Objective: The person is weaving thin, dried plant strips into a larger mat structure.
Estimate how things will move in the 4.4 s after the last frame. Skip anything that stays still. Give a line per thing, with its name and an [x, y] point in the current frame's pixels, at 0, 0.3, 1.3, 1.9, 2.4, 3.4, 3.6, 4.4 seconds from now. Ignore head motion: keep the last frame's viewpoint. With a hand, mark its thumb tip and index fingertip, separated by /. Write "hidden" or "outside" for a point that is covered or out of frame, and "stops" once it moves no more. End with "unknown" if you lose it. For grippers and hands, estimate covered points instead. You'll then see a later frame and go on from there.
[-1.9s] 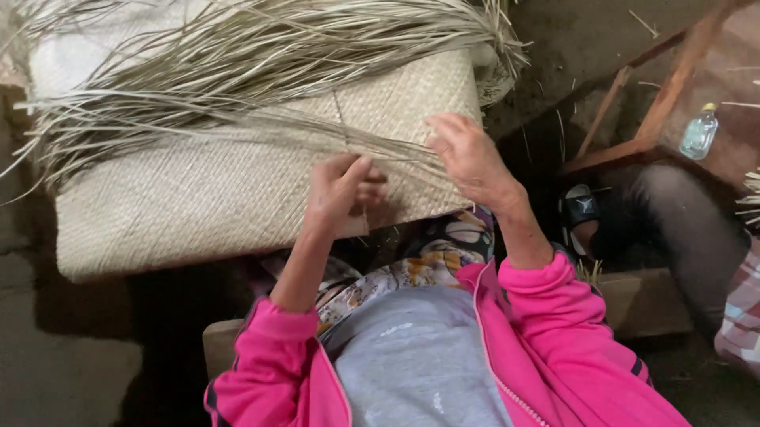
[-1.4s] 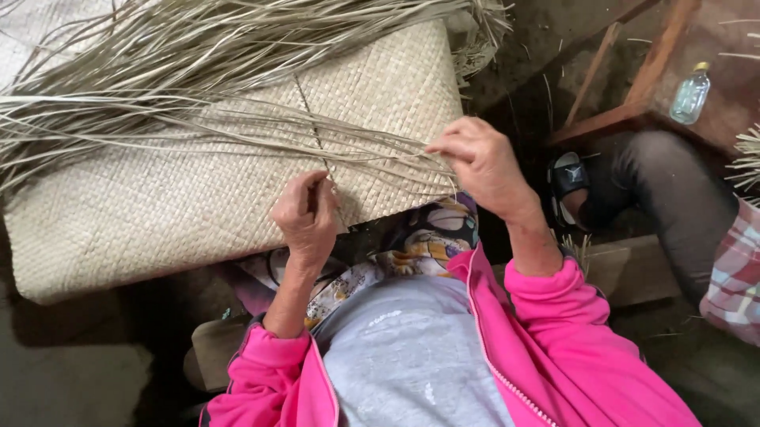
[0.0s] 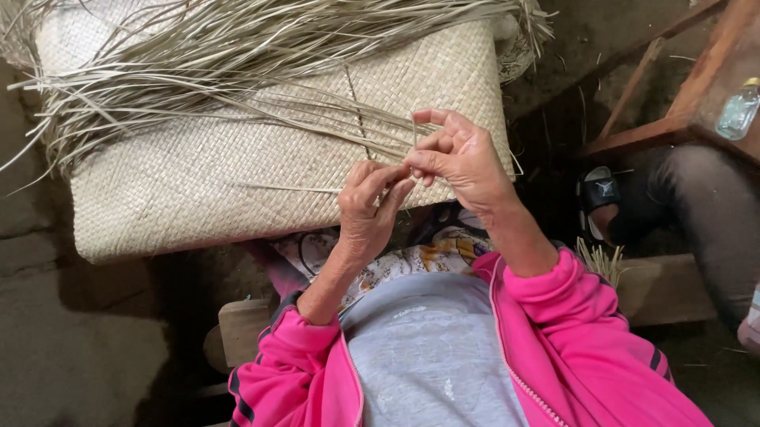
interlaced dried plant strips: [406, 176] [377, 167] [368, 163] [417, 183] [418, 181] [393, 169] [384, 168] [367, 167]
left hand: [411, 181]/[407, 171] [374, 166]/[377, 167] [366, 164]/[368, 165] [392, 172]/[392, 167] [412, 183]/[413, 183] [393, 174]/[393, 172] [385, 171]/[385, 171] [368, 173]/[366, 170]
right hand: [408, 156]/[415, 119] [498, 144]/[503, 120] [506, 173]/[507, 167] [439, 186]/[442, 193] [431, 167]/[434, 167] [475, 142]/[474, 133] [504, 155]/[497, 145] [473, 160]/[477, 154]

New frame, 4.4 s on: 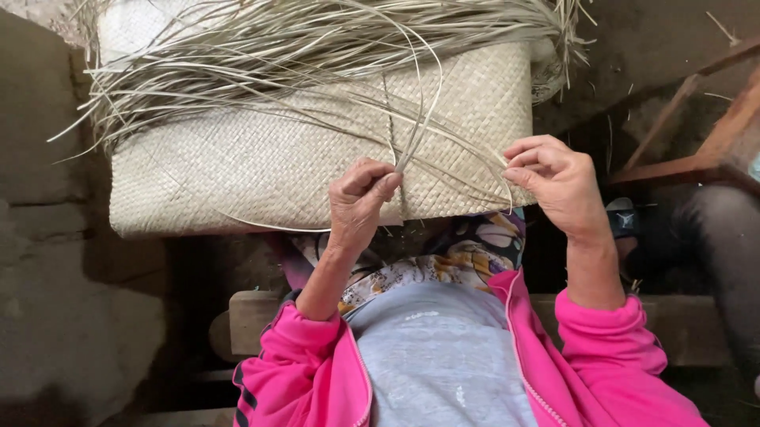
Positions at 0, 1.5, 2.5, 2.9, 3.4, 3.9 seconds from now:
interlaced dried plant strips: [398, 170] [404, 175] [405, 173] [412, 181] [412, 180] [384, 174]
left hand: [399, 176]/[397, 173] [402, 185]/[403, 177] [402, 179]/[402, 175] [417, 187]/[415, 177] [410, 180]/[406, 175] [383, 171]/[380, 176]
right hand: [501, 174]/[506, 169] [486, 65]/[484, 73] [425, 175]/[416, 165] [419, 187]/[412, 143] [416, 184]/[414, 123] [566, 175]/[567, 182]

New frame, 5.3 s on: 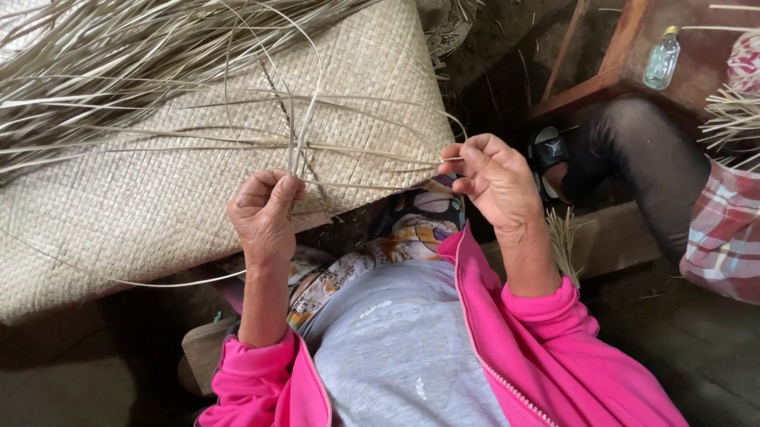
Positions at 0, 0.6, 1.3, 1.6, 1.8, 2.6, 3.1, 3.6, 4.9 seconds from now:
interlaced dried plant strips: [293, 173] [301, 170] [315, 174] [302, 181] [307, 178] [319, 177] [297, 175] [301, 172] [309, 170]
left hand: [292, 175]/[291, 180] [299, 171]/[297, 175] [314, 182]/[308, 185] [307, 176]/[302, 177] [306, 177]/[304, 180] [317, 176]/[313, 181] [313, 173]/[312, 177] [305, 171]/[307, 176] [308, 169]/[304, 175]
right hand: [465, 149]/[464, 150] [469, 124]/[475, 127] [310, 135]/[307, 119] [308, 183]/[295, 175] [318, 184]/[305, 170] [325, 183]/[325, 141] [273, 191]/[284, 200] [247, 396]/[249, 397] [447, 128]/[457, 129]

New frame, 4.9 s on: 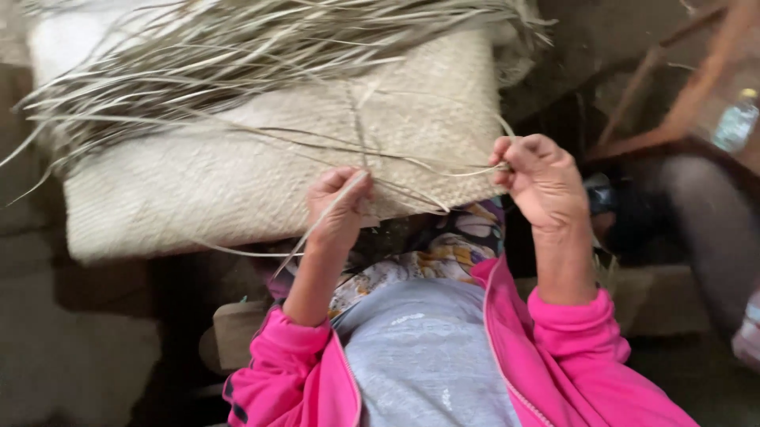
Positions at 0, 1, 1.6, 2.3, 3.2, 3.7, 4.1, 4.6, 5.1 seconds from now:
left hand: [364, 172]/[359, 177] [370, 177]/[367, 181] [367, 177]/[362, 182] [362, 173]/[360, 175] [362, 177]/[355, 173] [360, 168]/[352, 163] [366, 175]/[359, 170] [371, 175]/[362, 176] [370, 173]/[364, 176]
right hand: [504, 153]/[513, 155] [379, 175]/[353, 167] [376, 188]/[351, 157] [209, 307]/[178, 304] [506, 130]/[512, 132] [532, 114]/[535, 111] [493, 85]/[487, 94] [382, 176]/[375, 154] [385, 173]/[383, 144]

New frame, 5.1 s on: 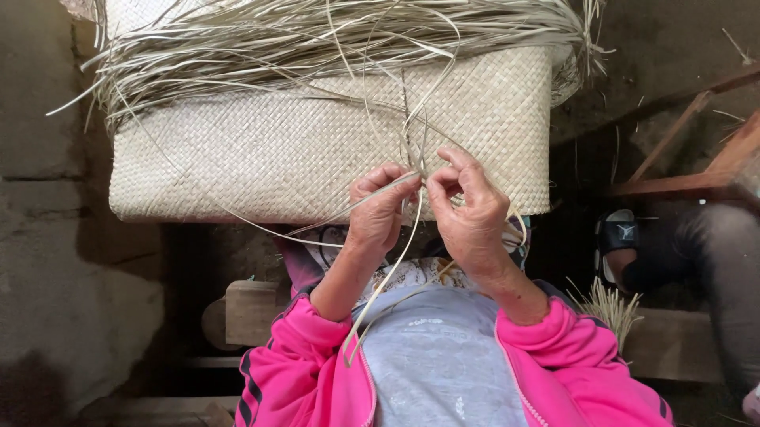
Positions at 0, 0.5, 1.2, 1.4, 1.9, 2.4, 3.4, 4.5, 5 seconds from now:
right hand: [435, 177]/[440, 149] [433, 180]/[436, 151] [423, 182]/[411, 167] [418, 192]/[389, 169] [578, 132]/[504, 196] [475, 191]/[455, 179] [424, 208]/[429, 200] [435, 201]/[433, 194] [438, 192]/[427, 184]

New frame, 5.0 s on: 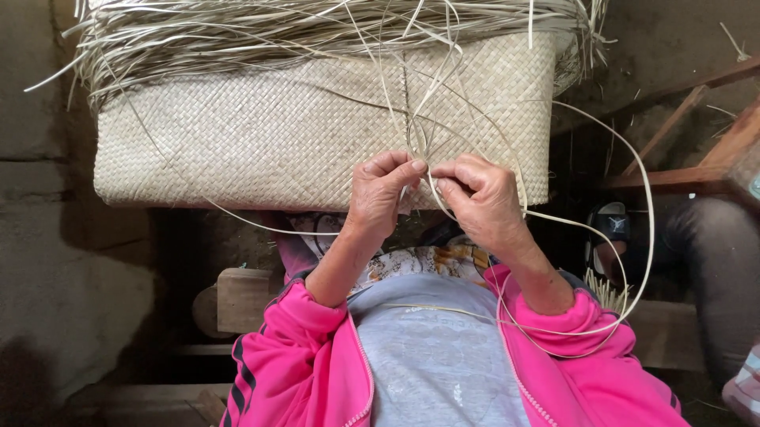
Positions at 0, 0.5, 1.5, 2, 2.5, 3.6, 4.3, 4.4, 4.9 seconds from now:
left hand: [426, 163]/[419, 165] [425, 164]/[419, 168] [440, 172]/[431, 176] [437, 176]/[428, 179] [435, 177]/[429, 178] [441, 176]/[436, 179] stops
right hand: [439, 180]/[429, 172] [440, 187]/[445, 171] [453, 137]/[461, 105] [420, 152]/[431, 147] [425, 159]/[430, 155] [438, 158]/[443, 161] [435, 162]/[438, 151] [433, 166]/[437, 149] [428, 161]/[431, 158]

